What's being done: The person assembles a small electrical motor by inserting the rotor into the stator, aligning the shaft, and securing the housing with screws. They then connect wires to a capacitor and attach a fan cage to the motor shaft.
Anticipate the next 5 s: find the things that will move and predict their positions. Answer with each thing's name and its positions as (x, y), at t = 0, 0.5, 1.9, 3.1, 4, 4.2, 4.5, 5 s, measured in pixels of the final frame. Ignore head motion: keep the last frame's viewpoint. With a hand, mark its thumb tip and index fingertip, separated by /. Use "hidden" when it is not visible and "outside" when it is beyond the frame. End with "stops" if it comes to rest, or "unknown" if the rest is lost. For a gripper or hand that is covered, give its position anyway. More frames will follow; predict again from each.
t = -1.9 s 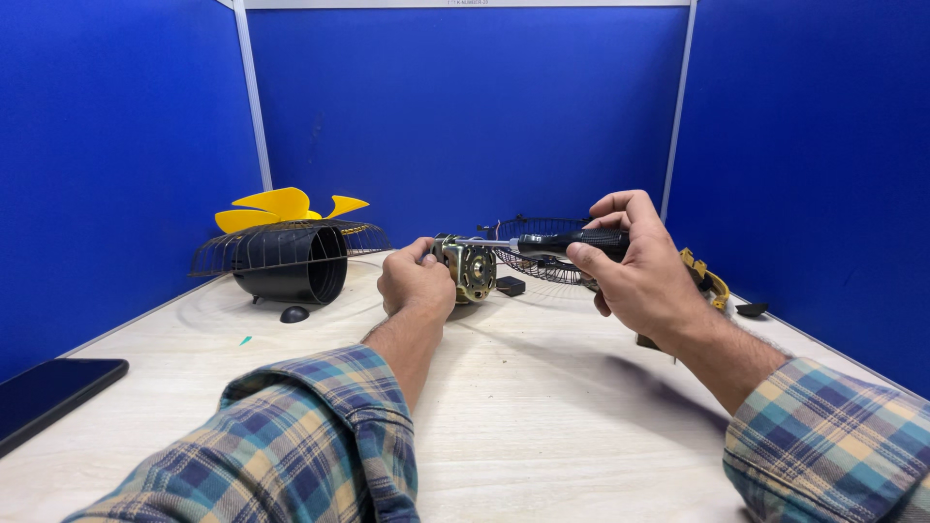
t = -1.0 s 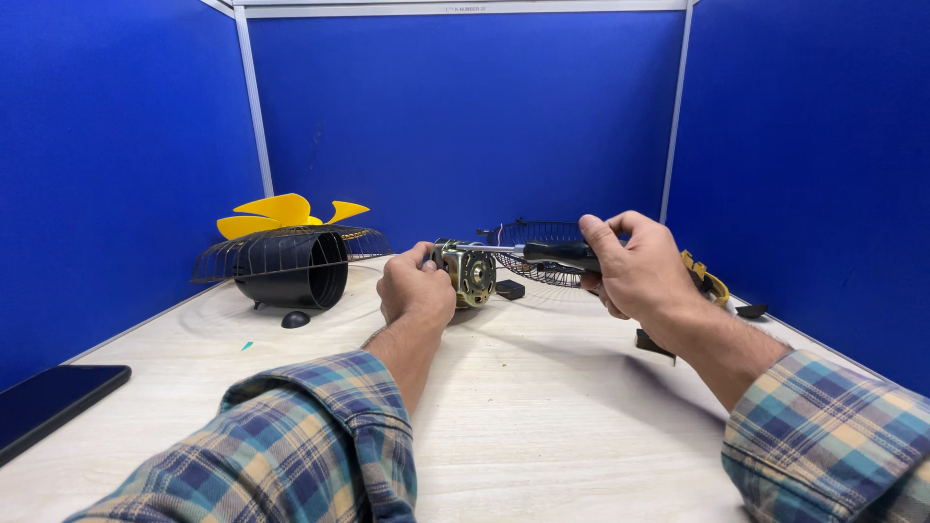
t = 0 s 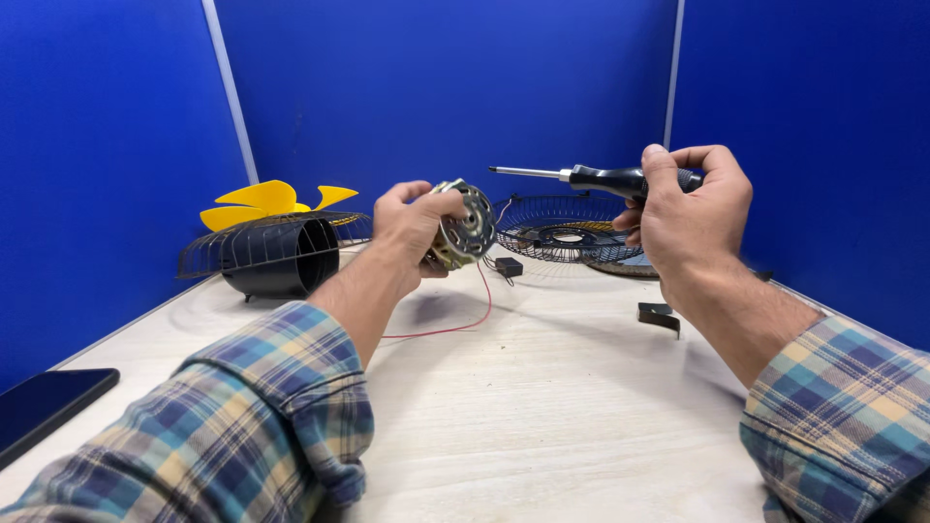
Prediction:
metal fan motor with wires: (458, 224) (440, 277) (438, 273) stops
black-handled screwdriver: (603, 179) (562, 227) (546, 226) (545, 234) (536, 240) stops
left hand: (460, 213)/(435, 192) (449, 267)/(439, 240) (445, 269)/(437, 244) (444, 267)/(436, 244) (441, 265)/(417, 234) stops
right hand: (652, 150)/(658, 161) (600, 196)/(609, 195) (585, 206)/(597, 202) (581, 208)/(594, 211) (571, 225)/(579, 230) (566, 241)/(580, 215) (573, 240)/(585, 226) (570, 235)/(574, 235)

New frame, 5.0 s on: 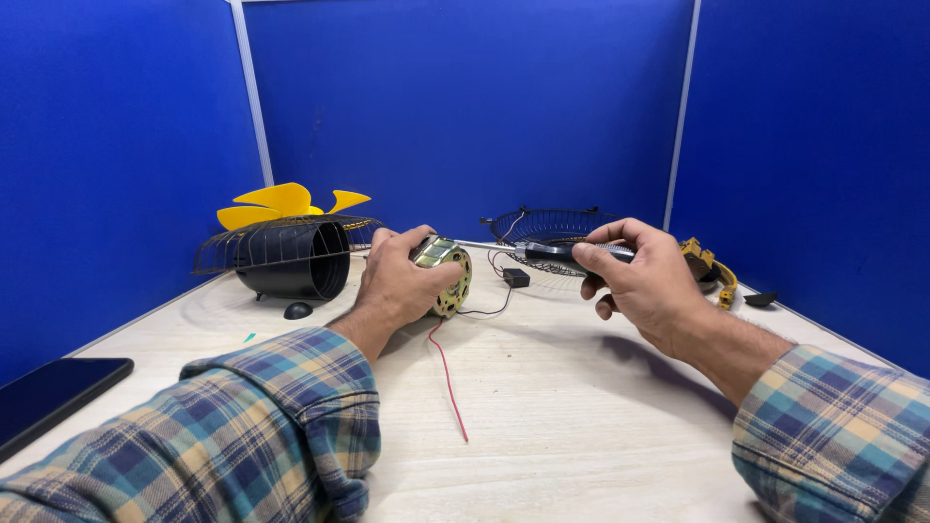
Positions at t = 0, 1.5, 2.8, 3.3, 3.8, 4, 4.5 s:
metal fan motor with wires: (442, 276) (444, 280) (465, 222) (530, 248) (644, 203) (650, 200) (645, 210)
black-handled screwdriver: (552, 253) (541, 275) (570, 327) stops
black capacitor with leads: (516, 278) (516, 278) (516, 278) (508, 283) (500, 287) stops
left hand: (455, 272)/(430, 238) (454, 282)/(440, 245) (482, 215)/(434, 175) (524, 217)/(490, 120) (531, 309)/(535, 305) (501, 280)/(499, 281) (472, 262)/(455, 277)
right hand: (578, 247)/(582, 248) (544, 288)/(543, 268) (508, 245)/(545, 204) (538, 223)/(528, 225) (710, 176)/(594, 192) (723, 178)/(600, 187) (706, 190)/(610, 185)

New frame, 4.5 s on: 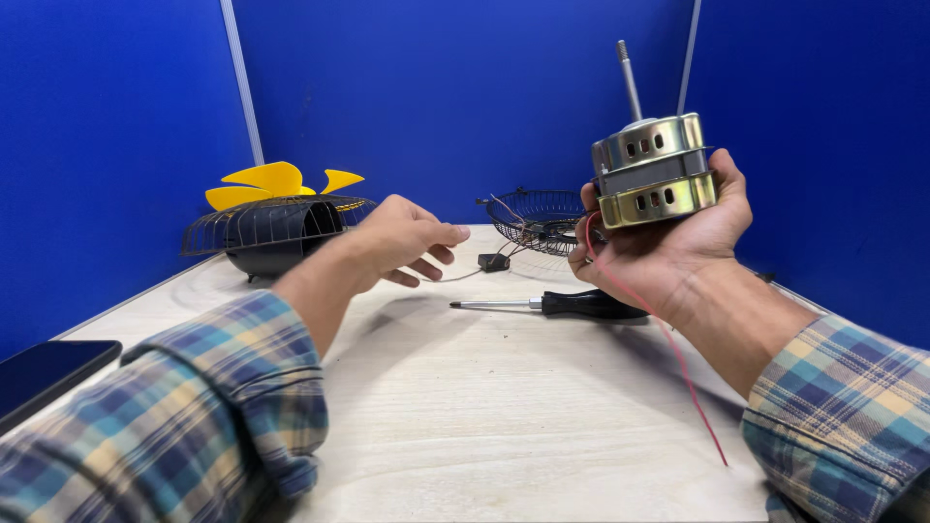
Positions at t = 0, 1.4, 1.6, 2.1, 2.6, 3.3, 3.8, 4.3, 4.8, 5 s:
metal fan motor with wires: (654, 171) (533, 241) (522, 242) (502, 252) stops
black capacitor with leads: (494, 263) (444, 308) (461, 326) (514, 330) (560, 313) (623, 291) (582, 322) (550, 317) (541, 329) (544, 328)
left hand: (469, 234)/(451, 250) (467, 231)/(471, 261) (488, 251)/(488, 277) (542, 272)/(544, 278) (573, 345)/(579, 332) (479, 219)/(484, 197) (533, 232)/(526, 209) (515, 222)/(520, 214) (511, 223)/(520, 222) (519, 224)/(527, 226)
right hand: (716, 157)/(615, 152) (498, 251)/(559, 210) (484, 252)/(543, 208) (533, 218)/(525, 256) (623, 168)/(618, 186) (615, 179)/(603, 200) (562, 216)/(557, 231) (557, 220)/(552, 198) (553, 219)/(538, 227) (547, 219)/(532, 229)

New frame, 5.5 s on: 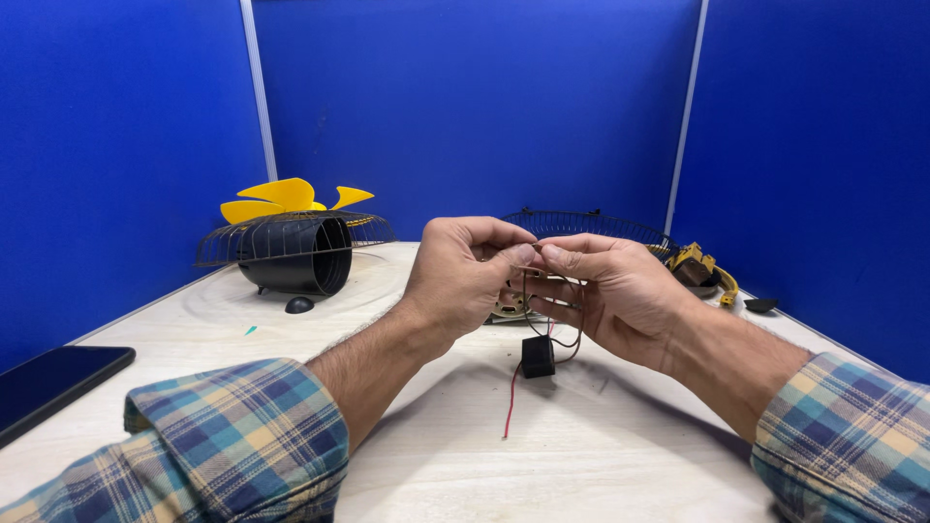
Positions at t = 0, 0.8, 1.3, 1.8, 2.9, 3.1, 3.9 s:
left hand: (529, 249)/(536, 252) (526, 261)/(527, 265) (511, 269)/(523, 273) (505, 273)/(506, 289) (504, 290)/(497, 309) (499, 298)/(489, 314) (511, 274)/(503, 289)
right hand: (549, 246)/(528, 250) (541, 257)/(530, 261) (530, 271)/(536, 288) (522, 280)/(516, 297) (510, 301)/(511, 309) (507, 309)/(507, 314) (521, 284)/(521, 300)

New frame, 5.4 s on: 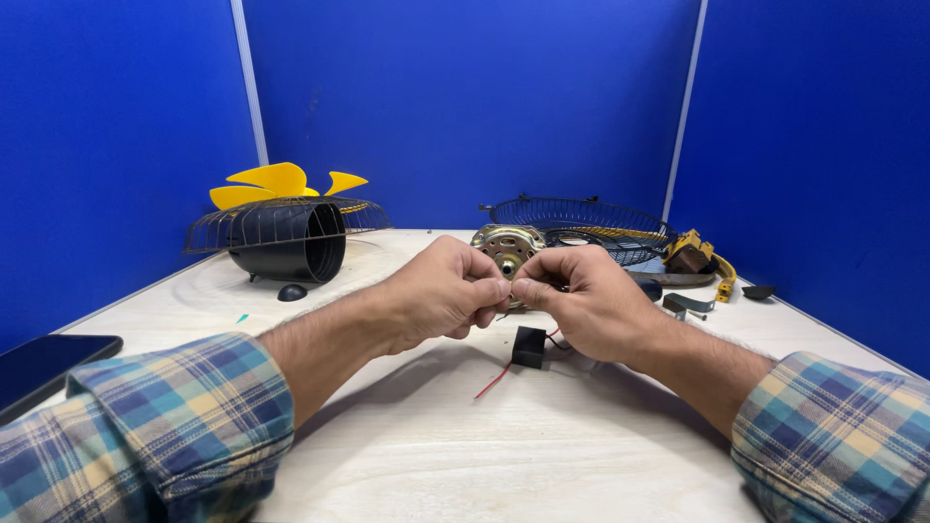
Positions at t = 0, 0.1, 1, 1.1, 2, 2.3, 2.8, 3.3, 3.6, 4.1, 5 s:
black capacitor with leads: (529, 347) (530, 346) (528, 347) (530, 339) (563, 360) (561, 361) (564, 353) (544, 349) (538, 362) (545, 349) (550, 348)
left hand: (513, 286)/(503, 312) (514, 285)/(498, 310) (492, 410)/(500, 398) (499, 367)/(502, 369) (517, 244)/(534, 240) (527, 244)/(529, 249) (524, 240)/(528, 252) (505, 230)/(511, 240) (517, 221)/(524, 215) (518, 240)/(512, 250) (518, 231)/(516, 248)
right hand: (511, 285)/(511, 299) (516, 287)/(514, 300) (541, 284)/(542, 283) (556, 253)/(556, 254) (545, 256)/(543, 264) (540, 258)/(536, 267) (544, 247)/(541, 261) (538, 226)/(525, 243) (539, 222)/(533, 243) (532, 237)/(522, 252) (535, 239)/(524, 256)

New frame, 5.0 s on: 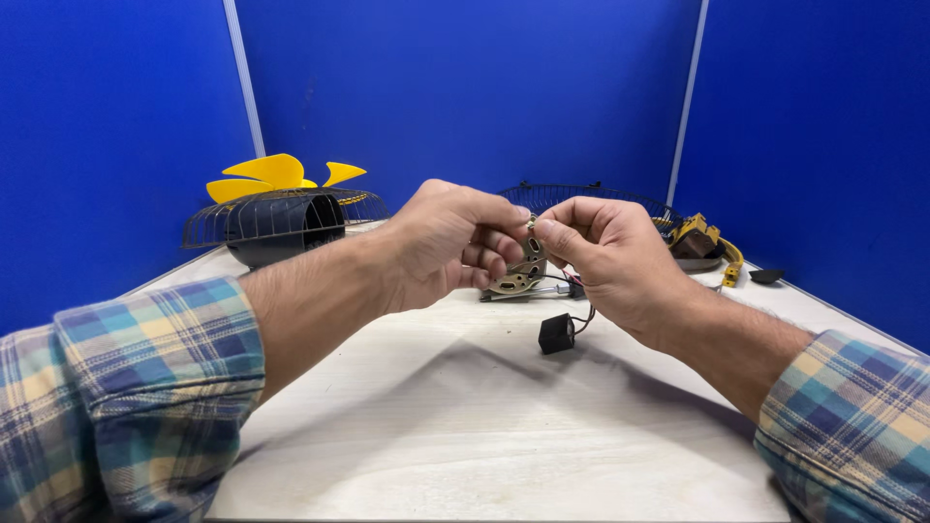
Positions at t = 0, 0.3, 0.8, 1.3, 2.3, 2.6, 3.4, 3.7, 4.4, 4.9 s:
left hand: (522, 215)/(520, 233) (534, 231)/(525, 249) (529, 245)/(527, 242) (532, 244)/(529, 243) (522, 263)/(513, 266) (530, 266)/(513, 273) (514, 256)/(516, 269) (518, 255)/(517, 268) (525, 253)/(517, 258) (511, 240)/(516, 263)
right hand: (539, 223)/(529, 242) (543, 225)/(531, 245) (546, 229)/(538, 242) (547, 224)/(542, 236) (537, 258)/(532, 265) (537, 258)/(533, 282) (534, 266)/(527, 276) (528, 263)/(520, 268) (534, 258)/(534, 277) (531, 260)/(532, 273)

